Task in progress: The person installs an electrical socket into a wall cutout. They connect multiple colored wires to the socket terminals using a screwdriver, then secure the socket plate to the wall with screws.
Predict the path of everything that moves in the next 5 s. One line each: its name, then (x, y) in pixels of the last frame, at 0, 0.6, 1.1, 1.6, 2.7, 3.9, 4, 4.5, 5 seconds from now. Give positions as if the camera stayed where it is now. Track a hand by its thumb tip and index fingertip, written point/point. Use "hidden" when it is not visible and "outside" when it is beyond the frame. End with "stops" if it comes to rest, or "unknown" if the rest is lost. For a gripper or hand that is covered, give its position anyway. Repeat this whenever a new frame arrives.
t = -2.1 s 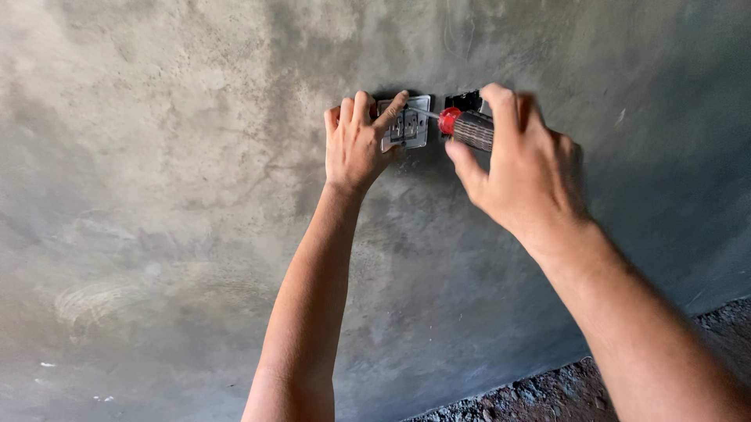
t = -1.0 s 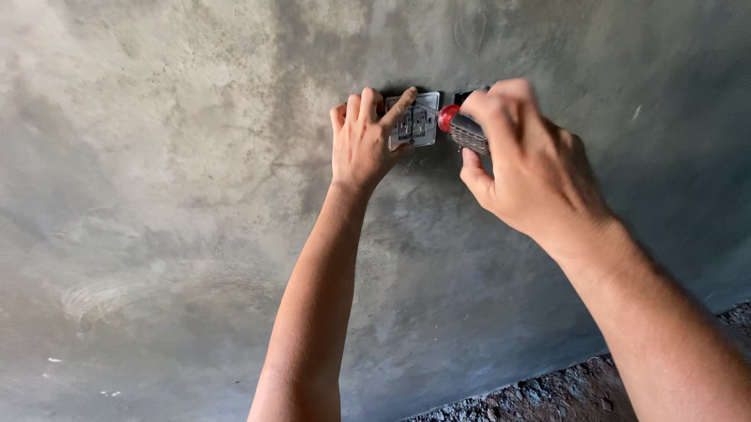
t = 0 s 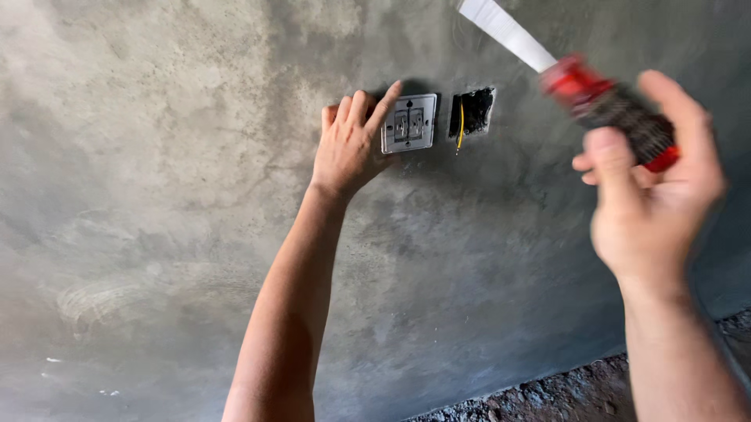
red and black screwdriver: (575, 84) (458, 144) (502, 171) (499, 244) (443, 131) (433, 124) (431, 125) (484, 194) (466, 203)
small metal screw: hidden hidden hidden (439, 272) (420, 154) hidden hidden hidden (413, 154)
left hand: (394, 161)/(398, 84) (399, 161)/(395, 102) (404, 159)/(389, 95) (427, 248)/(431, 215) (415, 170)/(409, 167) (406, 161)/(420, 164) (410, 158)/(427, 162) (410, 155)/(422, 156) (406, 153)/(418, 153)
right hand: (577, 140)/(601, 116) (441, 158)/(472, 141) (471, 181)/(491, 181) (455, 266)/(460, 269) (429, 164)/(446, 151) (420, 152)/(434, 139) (419, 152)/(432, 141) (486, 221)/(505, 188) (481, 236)/(486, 199)

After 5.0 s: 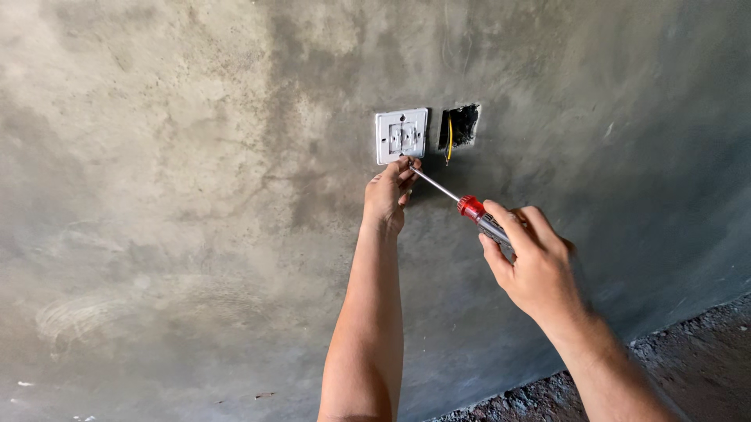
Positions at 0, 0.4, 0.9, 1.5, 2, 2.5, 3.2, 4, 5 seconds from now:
red and black screwdriver: (471, 207) (468, 207) (471, 209) (468, 202) (463, 200) (459, 202) (454, 197) (446, 187) (443, 194)
small metal screw: (406, 162) (406, 161) (409, 163) (410, 162) (411, 160) (410, 160) (389, 156) (389, 150) (387, 156)
left hand: (400, 160)/(411, 161) (401, 161)/(411, 161) (401, 161)/(412, 161) (401, 161)/(411, 161) (402, 161)/(412, 161) (402, 162)/(413, 162) (433, 178)/(451, 170) (437, 183)/(454, 181) (432, 181)/(447, 168)
right hand: (484, 237)/(490, 204) (481, 237)/(487, 203) (482, 237)/(488, 206) (484, 233)/(468, 205) (479, 233)/(473, 200) (478, 229)/(461, 204) (455, 230)/(475, 195) (453, 220)/(482, 198) (448, 224)/(470, 194)

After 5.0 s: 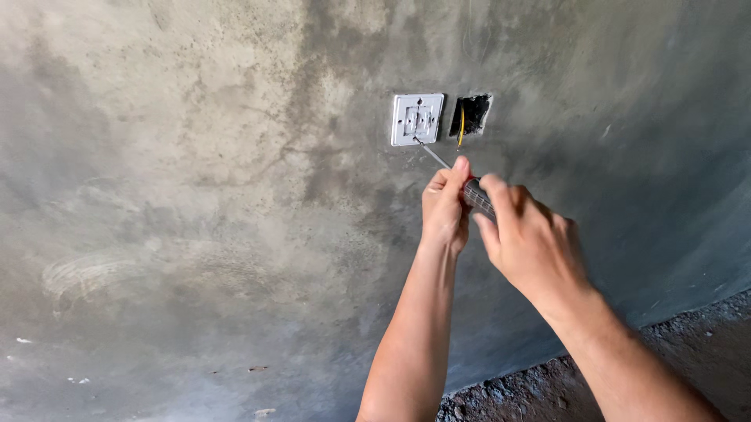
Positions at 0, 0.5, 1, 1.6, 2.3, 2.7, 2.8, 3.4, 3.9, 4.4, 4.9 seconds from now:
red and black screwdriver: (465, 183) (463, 182) (469, 169) (470, 166) (469, 165) (464, 168) (464, 173) (460, 173) (458, 165) stops
right hand: (472, 211)/(496, 184) (473, 206)/(499, 188) (481, 197)/(515, 193) (475, 193)/(511, 179) (478, 189)/(513, 190) (474, 192)/(509, 189) (465, 201)/(499, 178) (469, 201)/(498, 192) (476, 188)/(502, 191) (471, 187)/(501, 189) (468, 197)/(499, 173)

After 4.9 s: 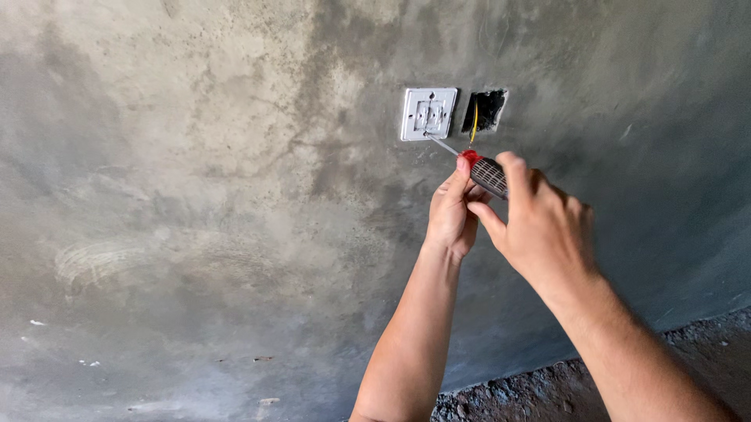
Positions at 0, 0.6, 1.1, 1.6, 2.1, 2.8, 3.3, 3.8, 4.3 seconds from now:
red and black screwdriver: (471, 162) (476, 175) (468, 166) (473, 173) (518, 139) (501, 134) (502, 130) (496, 129) (493, 174)
left hand: (458, 156)/(483, 165) (462, 170)/(486, 177) (437, 169)/(470, 183) (455, 168)/(486, 169) (449, 156)/(424, 128) (424, 147)/(428, 80) (420, 149)/(427, 84) stops
right hand: (475, 196)/(508, 172) (477, 186)/(500, 174) (476, 189)/(506, 181) (470, 193)/(496, 175) (518, 176)/(538, 140) (506, 171)/(520, 134) (519, 161)/(506, 137) (490, 152)/(525, 127) (497, 200)/(516, 171)

